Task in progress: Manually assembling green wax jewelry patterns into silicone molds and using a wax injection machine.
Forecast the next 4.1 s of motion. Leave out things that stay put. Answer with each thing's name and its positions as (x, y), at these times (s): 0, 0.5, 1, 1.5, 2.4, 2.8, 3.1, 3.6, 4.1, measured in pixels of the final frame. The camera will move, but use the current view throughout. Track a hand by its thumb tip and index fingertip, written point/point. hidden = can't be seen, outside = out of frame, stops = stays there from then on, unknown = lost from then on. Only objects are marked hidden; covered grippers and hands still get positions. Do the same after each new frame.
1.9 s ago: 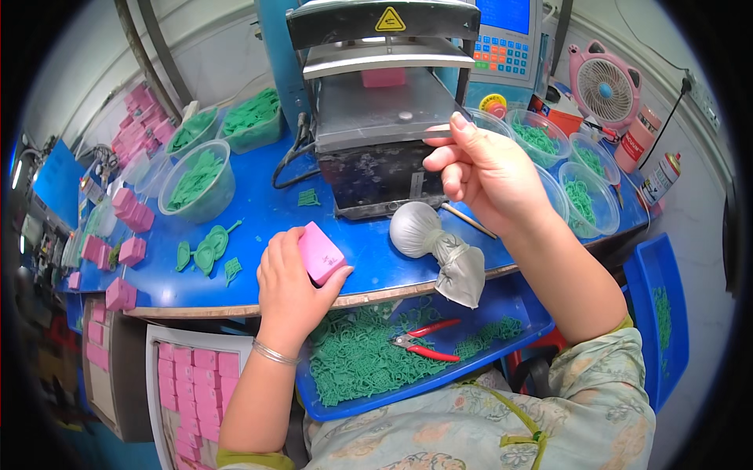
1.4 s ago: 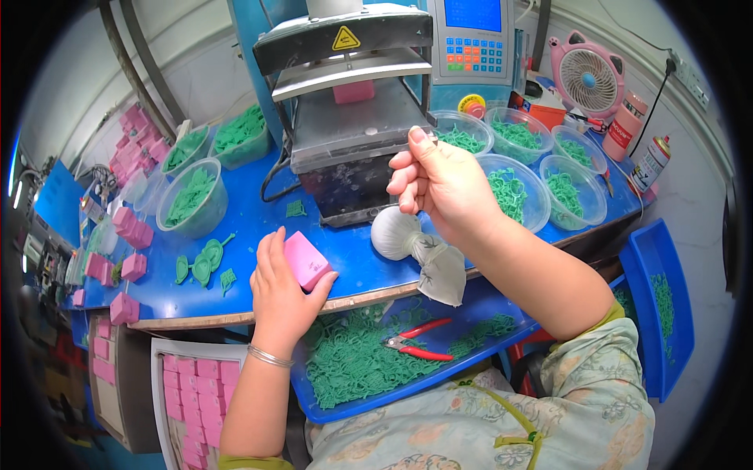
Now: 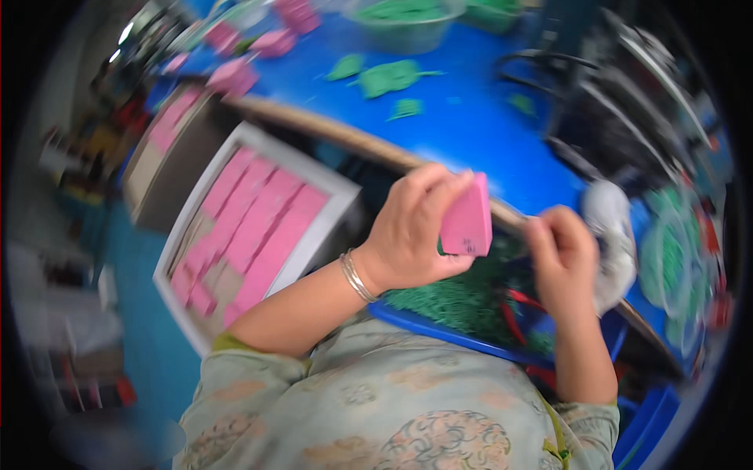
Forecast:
pink silicone mold with markings: (467, 216) (213, 271) (193, 265) (193, 265) hidden hidden hidden hidden hidden
pink silicone mold with round hole: hidden hidden (206, 308) (200, 295) (491, 293) (475, 277) (482, 262) (481, 231) (497, 260)
pink and yellow mold plug: hidden hidden hidden hidden (506, 290) (504, 265) (569, 235) (564, 215) (564, 215)
left hand: (460, 245)/(463, 175) (228, 276)/(201, 260) (209, 297)/(203, 280) (217, 306)/(192, 286) (492, 318)/(522, 265) (499, 290)/(497, 250) (461, 238)/(475, 226) (474, 264)/(481, 219) (495, 302)/(512, 214)
right hand: (532, 220)/(538, 238) (558, 217)/(562, 202) (547, 212)/(549, 204) (557, 251)/(554, 240) (487, 295)/(501, 283) (500, 278)/(486, 286) (582, 231)/(553, 241) (563, 242)/(529, 253) (535, 266)/(526, 262)

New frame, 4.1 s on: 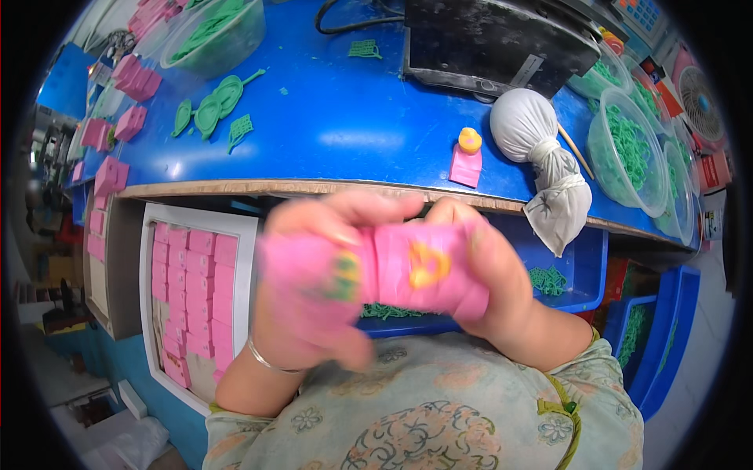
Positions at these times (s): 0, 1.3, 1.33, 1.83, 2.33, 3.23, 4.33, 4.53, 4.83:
pink silicone mold with round hole: (371, 273) (350, 270) (347, 269) (360, 266) (379, 260) (378, 274) (385, 278) (382, 269) (320, 214)
green wax ring pattern: (342, 280) (384, 270) (384, 269) (394, 271) (390, 274) (384, 279) (404, 280) (407, 277) (487, 201)
left hand: (368, 342)/(356, 213) (282, 206)/(384, 237) (273, 206)/(382, 236) (295, 207)/(387, 236) (424, 309)/(376, 199) (354, 228)/(393, 215) (332, 257)/(385, 199) (356, 278)/(373, 196) (361, 228)/(313, 122)
right hand: (433, 256)/(429, 245) (409, 257)/(395, 252) (411, 252)/(397, 250) (410, 270)/(413, 245) (403, 288)/(411, 272) (405, 285)/(398, 269) (422, 283)/(421, 265) (442, 280)/(438, 266) (512, 222)/(511, 234)

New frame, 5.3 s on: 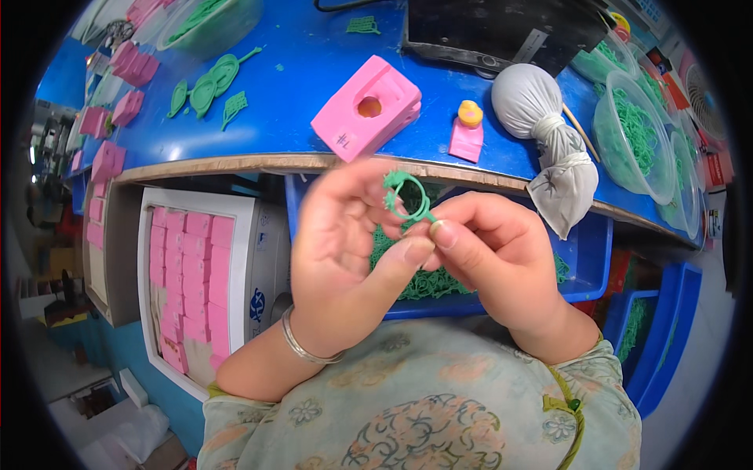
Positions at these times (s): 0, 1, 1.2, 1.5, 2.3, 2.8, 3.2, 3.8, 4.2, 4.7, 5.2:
green wax ring pattern: (408, 197) (397, 267) (355, 227) (360, 200) (411, 235) (413, 249) (433, 234) (419, 230) (411, 229) (406, 247) (399, 263)
left hand: (423, 246)/(385, 161) (398, 255)/(396, 249) (388, 237)/(374, 227) (369, 222)/(369, 214) (402, 251)/(400, 232) (411, 271)/(411, 231) (421, 270)/(410, 199) (411, 256)/(411, 194) (395, 252)/(402, 200) (407, 261)/(399, 223) (416, 275)/(414, 245)
right hand: (440, 231)/(425, 240) (418, 258)/(451, 269) (389, 287)/(418, 295) (414, 240)/(402, 230) (426, 250)/(423, 229) (425, 257)/(425, 243) (434, 251)/(438, 240) (425, 269)/(433, 245) (431, 270)/(441, 252) (424, 261)/(432, 243) (416, 261)/(414, 243)

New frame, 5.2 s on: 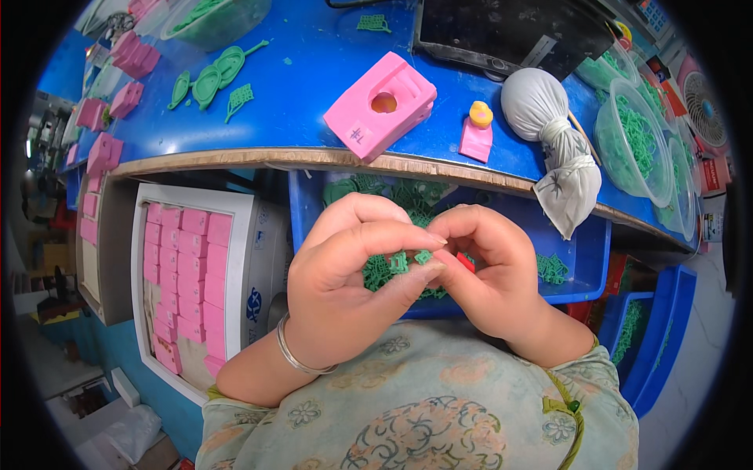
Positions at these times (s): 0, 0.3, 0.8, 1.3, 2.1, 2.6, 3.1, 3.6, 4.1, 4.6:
green wax ring pattern: (409, 261) (410, 260) (416, 256) (421, 249) (415, 227) (415, 225) (419, 241) (424, 238) (430, 218) (408, 216)
left hand: (426, 273)/(427, 242) (428, 274)/(430, 246) (425, 271)/(426, 239) (426, 267)/(426, 230) (412, 251)/(422, 232) (412, 247)/(407, 231) (432, 273)/(419, 254) (431, 269)/(431, 241) (378, 235)/(387, 221) (396, 233)/(393, 241)
right hand: (426, 259)/(425, 241) (427, 251)/(425, 235) (434, 252)/(442, 235) (439, 254)/(454, 236) (430, 265)/(452, 247) (429, 254)/(443, 247) (423, 254)/(423, 242) (423, 256)/(421, 242) (433, 250)/(421, 264) (432, 247)/(415, 262)

